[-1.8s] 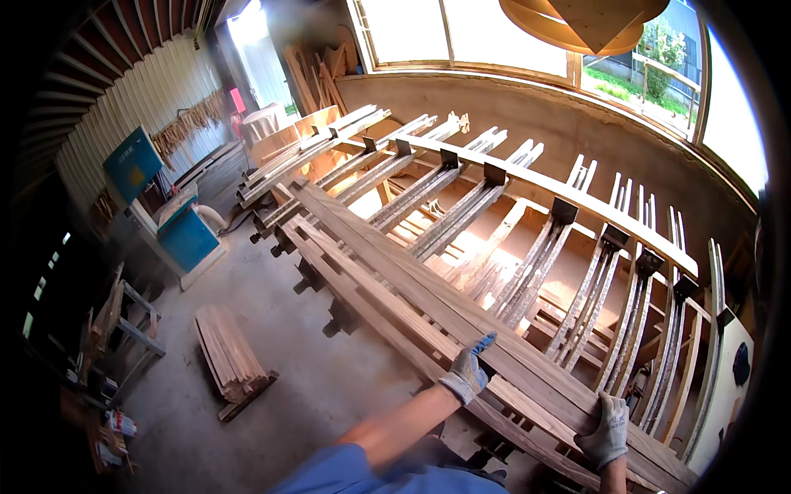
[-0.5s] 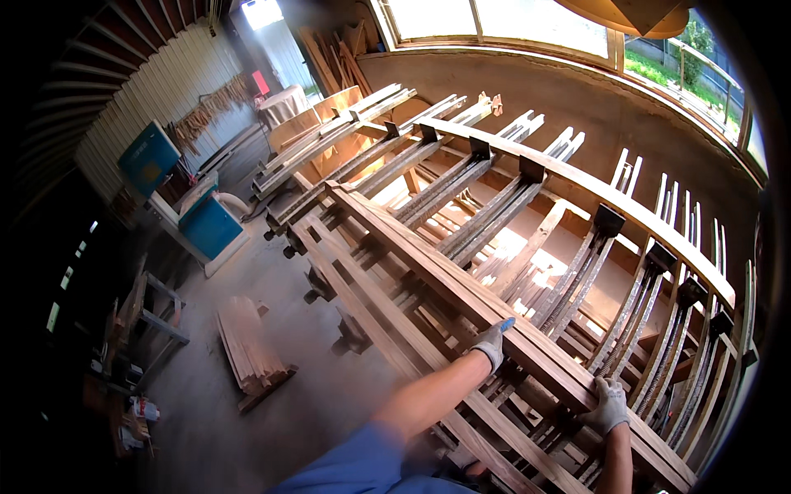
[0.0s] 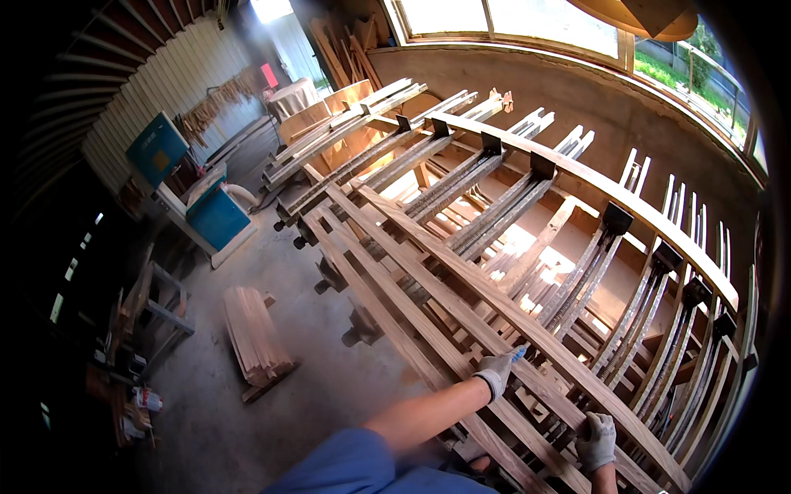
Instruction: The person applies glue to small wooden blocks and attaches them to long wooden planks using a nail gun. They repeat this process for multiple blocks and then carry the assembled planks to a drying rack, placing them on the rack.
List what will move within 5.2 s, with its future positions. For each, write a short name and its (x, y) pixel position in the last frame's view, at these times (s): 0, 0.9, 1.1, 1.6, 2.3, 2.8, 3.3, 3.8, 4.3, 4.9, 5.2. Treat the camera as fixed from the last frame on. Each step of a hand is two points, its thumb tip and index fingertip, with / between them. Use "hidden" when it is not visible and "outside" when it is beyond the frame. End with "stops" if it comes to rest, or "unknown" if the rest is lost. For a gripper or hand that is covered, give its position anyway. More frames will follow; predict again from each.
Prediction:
long wooden plank: (504, 308) (504, 308) (504, 308) (504, 308) (504, 307) (494, 309) (480, 315) (471, 319) (589, 430) (601, 443) (602, 442)
long wooden plank: (470, 325) (454, 327) (448, 327) (449, 329) (590, 471) stops
left hand: (524, 350)/(520, 354) (530, 393)/(516, 382) (528, 395)/(516, 384) (532, 397)/(526, 370) (548, 380)/(540, 361) (536, 363)/(546, 342) (522, 355)/(532, 347) (513, 358)/(522, 352) (497, 351)/(512, 342) (492, 348)/(506, 335) (488, 346)/(503, 335)
right hand: (583, 435)/(589, 417) (558, 425)/(564, 429) (556, 429)/(560, 433) (553, 427)/(555, 430) (599, 389)/(613, 379) (581, 413)/(598, 396) (570, 419)/(587, 409) (565, 425)/(579, 413) (562, 401)/(565, 399) (556, 403)/(564, 397) (552, 404)/(561, 396)

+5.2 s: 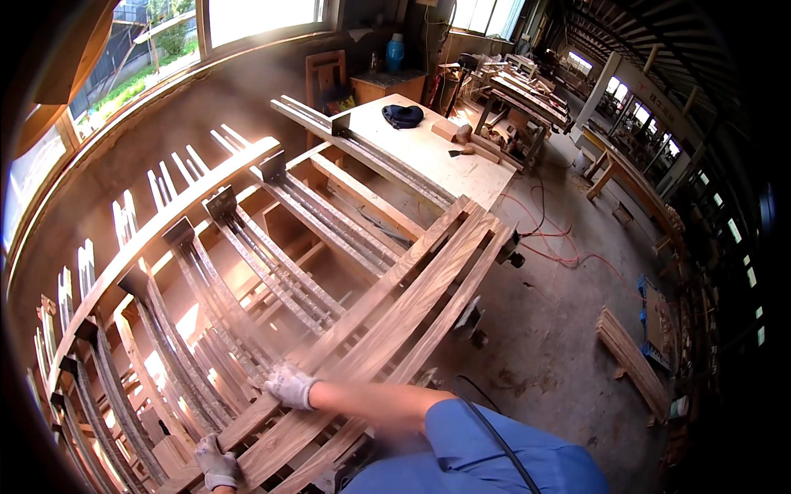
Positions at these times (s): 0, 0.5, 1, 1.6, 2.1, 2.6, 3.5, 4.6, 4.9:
long wooden plank: (329, 342) (329, 340) (329, 343) (308, 347) (421, 299) (421, 299) hidden hidden hidden
left hand: (228, 455)/(216, 439) (226, 452)/(214, 439) (230, 452)/(214, 437) (221, 433)/(210, 415) (445, 441)/(444, 429) (429, 403)/(423, 401) (526, 276)/(527, 277) (565, 239)/(562, 239) (577, 230)/(575, 231)
right hand: (282, 398)/(275, 388) (277, 394)/(273, 388) (278, 392)/(275, 387) (441, 385)/(449, 366) (539, 393)/(547, 386) (588, 384)/(587, 385) (569, 376)/(565, 382) (609, 307)/(609, 311) (609, 298)/(608, 300)

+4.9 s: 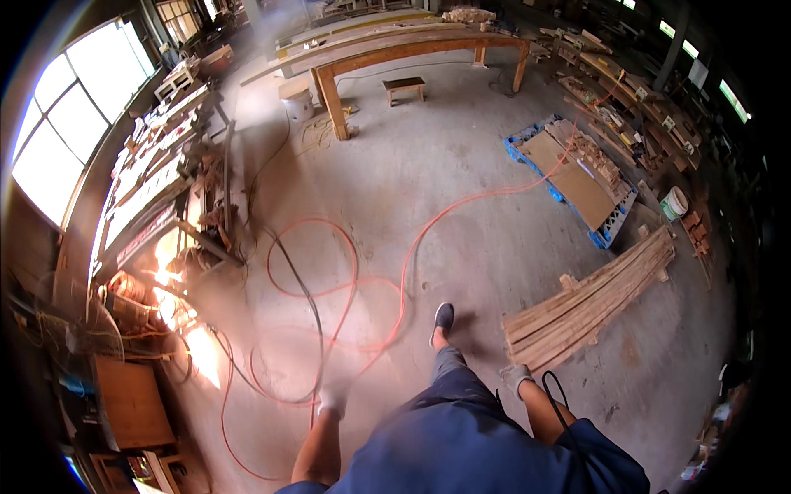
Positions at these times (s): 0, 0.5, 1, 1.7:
left hand: (347, 382)/(348, 385) (366, 358)/(362, 362) (359, 243)/(359, 248) (360, 175)/(360, 178)
right hand: (500, 374)/(501, 375) (470, 225)/(469, 227) (488, 198)/(488, 201) (448, 128)/(454, 133)

